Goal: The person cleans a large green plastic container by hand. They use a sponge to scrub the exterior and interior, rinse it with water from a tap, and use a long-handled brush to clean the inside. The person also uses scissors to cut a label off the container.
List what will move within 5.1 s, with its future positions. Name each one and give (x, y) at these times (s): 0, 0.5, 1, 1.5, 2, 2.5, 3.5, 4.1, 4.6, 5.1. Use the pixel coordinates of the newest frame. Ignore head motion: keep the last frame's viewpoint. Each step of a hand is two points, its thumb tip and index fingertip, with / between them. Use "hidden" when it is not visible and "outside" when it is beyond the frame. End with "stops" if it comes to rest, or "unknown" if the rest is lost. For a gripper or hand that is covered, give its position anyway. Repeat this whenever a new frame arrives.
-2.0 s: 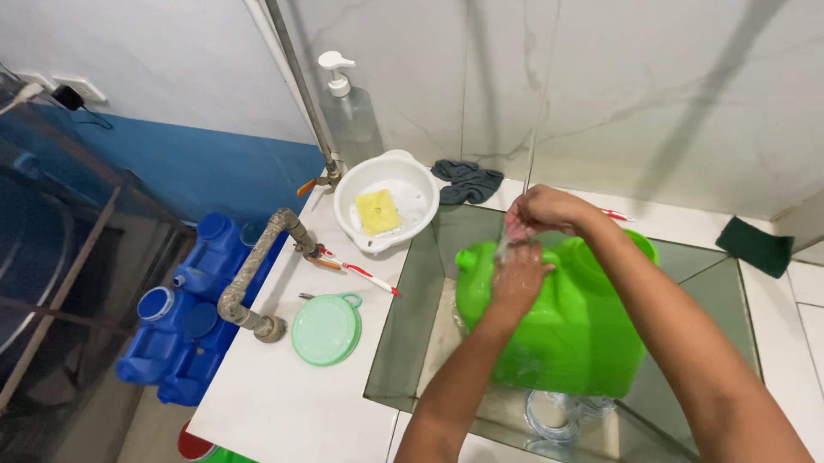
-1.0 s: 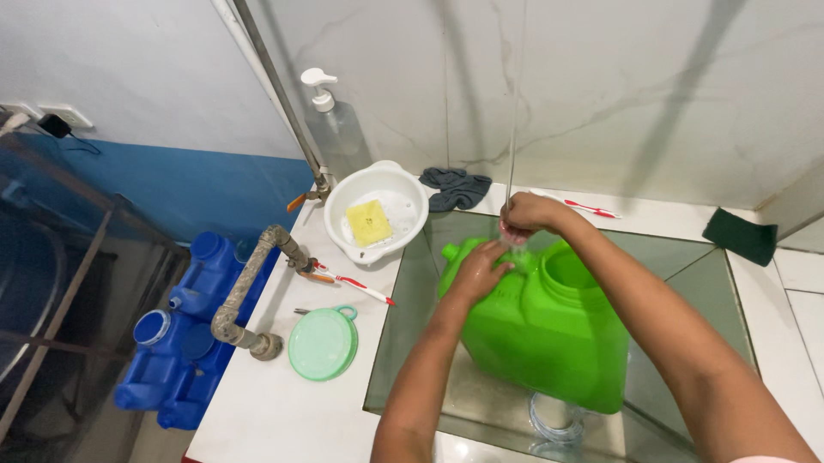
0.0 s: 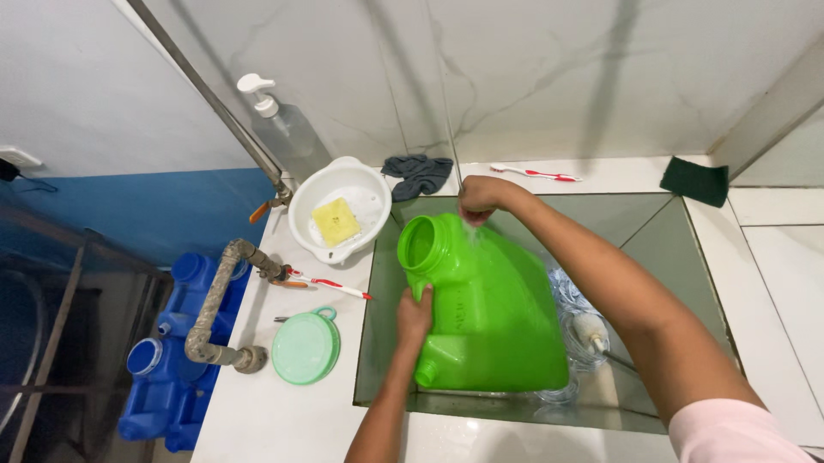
large green plastic container: (487, 309) (519, 292) (504, 311) (504, 301) (494, 305) (510, 305) (500, 324) (352, 287) (345, 269) (539, 283)
orange tap lever: (261, 211) (261, 211) (261, 211) (258, 212) (243, 215) stops
left hand: (430, 286)/(422, 289) (501, 242)/(482, 222) (461, 252)/(462, 264) (267, 191)/(267, 189) (428, 250)/(424, 243) (474, 275)/(458, 255) (422, 323)/(437, 324) (225, 404)/(278, 374) (226, 402)/(271, 374) (304, 306)/(318, 257)
right hand: (468, 209)/(469, 221) (452, 198)/(449, 205) (483, 250)/(471, 227) (481, 273)/(464, 239) (492, 274)/(467, 234) (485, 205)/(479, 206) (474, 274)/(466, 229) (386, 94)/(399, 55) (378, 83)/(399, 67) (605, 240)/(595, 239)

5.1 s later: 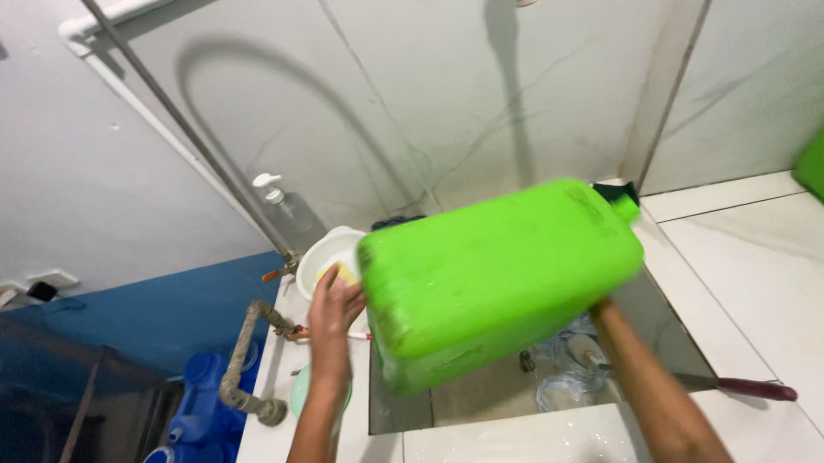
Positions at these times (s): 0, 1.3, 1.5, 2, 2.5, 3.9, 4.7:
large green plastic container: (496, 277) (499, 343) (491, 340) (482, 327) (478, 326) (373, 352) (421, 344)
dark green scouring pad: (615, 192) (615, 192) (615, 192) (615, 192) (615, 192) (495, 261) hidden
left hand: (336, 286)/(339, 267) (483, 320)/(468, 310) (474, 322)/(460, 317) (312, 267)/(293, 258) (296, 277)/(281, 266) outside/(272, 433) (369, 456)/(359, 413)
right hand: (546, 250)/(541, 253) (487, 310)/(470, 283) (463, 252)/(469, 256) (480, 310)/(452, 273) (476, 309)/(449, 275) (492, 233)/(480, 234) (485, 270)/(467, 287)

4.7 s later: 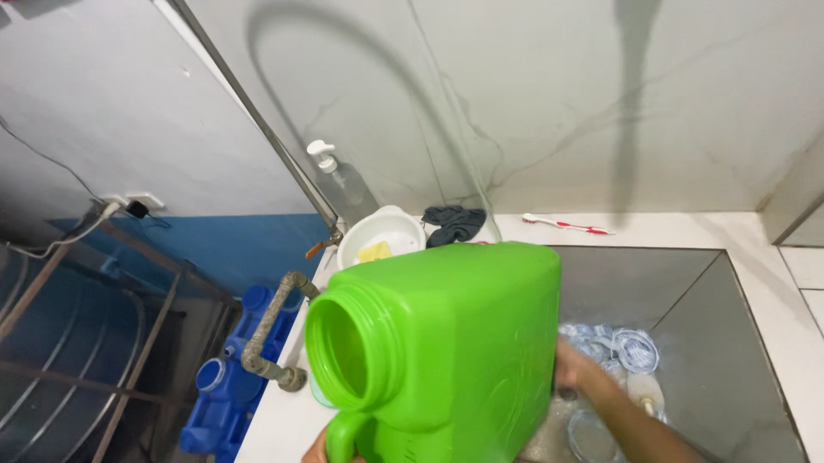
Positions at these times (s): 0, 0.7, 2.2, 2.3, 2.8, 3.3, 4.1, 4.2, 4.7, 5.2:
large green plastic container: (444, 350) (440, 343) (414, 349) (412, 350) (422, 351) (441, 352) (538, 350) (539, 352) (539, 338) (535, 365)
dark green scouring pad: hidden hidden (528, 381) (535, 366) hidden hidden (679, 203) stops
left hand: (364, 456)/(364, 408) (330, 435)/(325, 405) (353, 458)/(355, 420) (348, 462)/(351, 426) (334, 461)/(335, 419) (334, 452)/(335, 412) (499, 360)/(501, 348) (502, 346)/(502, 342) (524, 307)/(510, 291) (510, 370)/(505, 365)
right hand: (539, 278)/(514, 292) (530, 229)/(508, 250) (537, 311)/(518, 310) (545, 306)/(517, 316) (534, 265)/(508, 286) (567, 270)/(550, 286) (495, 231)/(496, 237) (488, 240)/(491, 249) (497, 252)/(496, 258) (372, 334)/(383, 313)

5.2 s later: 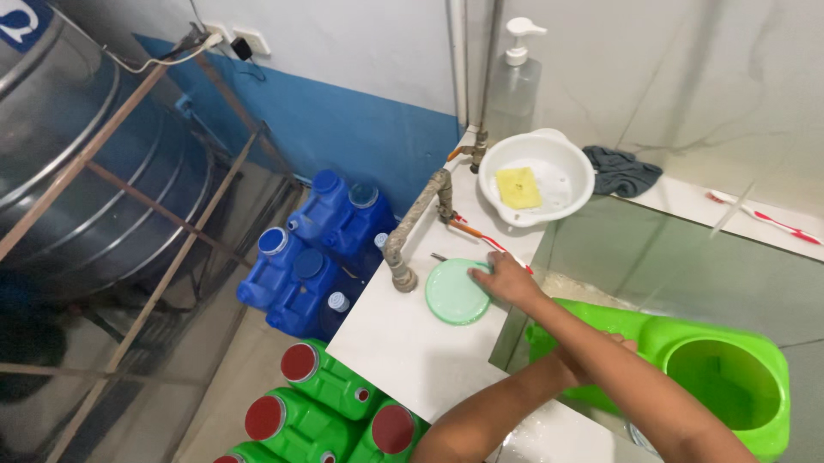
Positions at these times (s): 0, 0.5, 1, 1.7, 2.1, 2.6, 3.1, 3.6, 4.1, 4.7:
large green plastic container: (663, 373) (637, 375) (636, 369) (635, 358) (533, 300) (533, 293) (545, 311) (536, 307) (537, 308) (564, 326)
teal-handled scissors: (469, 264) (465, 271) (479, 270) outside outside outside outside outside outside outside
round mint-green lid: (458, 291) (436, 340) stops
left hand: (629, 367)/(619, 359) (610, 369)/(608, 350) (589, 358)/(585, 348) (535, 298)/(548, 279) (431, 215)/(416, 226) (428, 214)/(412, 227) (431, 225)/(422, 227) (433, 232)/(415, 243) (428, 229)/(411, 240) (447, 242)/(434, 243)
right hand: (477, 276)/(490, 258) (478, 285)/(476, 277) (491, 277)/(489, 273) outside outside outside outside outside outside outside

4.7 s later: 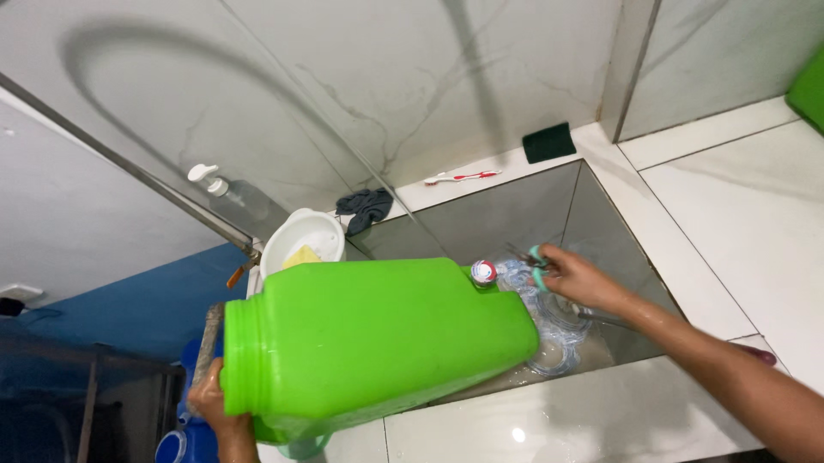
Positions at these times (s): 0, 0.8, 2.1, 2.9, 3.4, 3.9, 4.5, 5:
large green plastic container: (380, 345) (375, 350) (466, 298) (465, 302) (429, 325) (434, 310) (460, 316) (465, 301)
teal-handled scissors: (533, 262) (517, 243) (656, 206) stops
long-handled bottle brush: (633, 328) (633, 328) (633, 328) (633, 328) (633, 328) (633, 328) (657, 305) (667, 248)
left hand: (239, 356)/(234, 362) (237, 381)/(233, 389) (438, 275)/(422, 276) (448, 294)/(436, 287) (373, 317)/(366, 317) (367, 297)/(361, 309) (436, 306)/(426, 292) (435, 282)/(426, 280)
right hand: (537, 280)/(528, 266) (524, 255)/(526, 262) (410, 211)/(410, 219) (420, 209)/(422, 214) (526, 270)/(519, 259) (566, 287)/(565, 273) (724, 305)/(729, 304) unknown

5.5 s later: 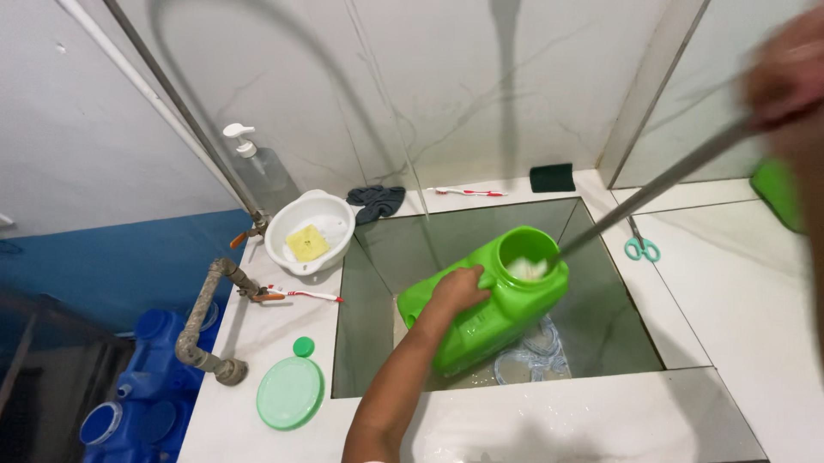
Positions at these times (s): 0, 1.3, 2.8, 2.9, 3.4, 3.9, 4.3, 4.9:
large green plastic container: (484, 301) (472, 322) (456, 314) (457, 318) (452, 315) (454, 324) (467, 338) (487, 373)
long-handled bottle brush: (669, 179) (551, 304) (549, 276) (567, 273) (514, 271) (504, 289) (548, 361) outside
left hand: (485, 296)/(476, 279) (464, 330)/(454, 316) (448, 321)/(436, 308) (447, 322)/(435, 309) (446, 322)/(435, 308) (443, 334)/(433, 321) (455, 355)/(446, 342) (469, 445)/(470, 438)
right hand: (784, 46)/(731, 90) (587, 297)/(584, 301) (625, 286)/(592, 281) (666, 281)/(623, 280) (531, 246)/(528, 247) (516, 273)/(510, 284) (589, 356)/(605, 361) outside

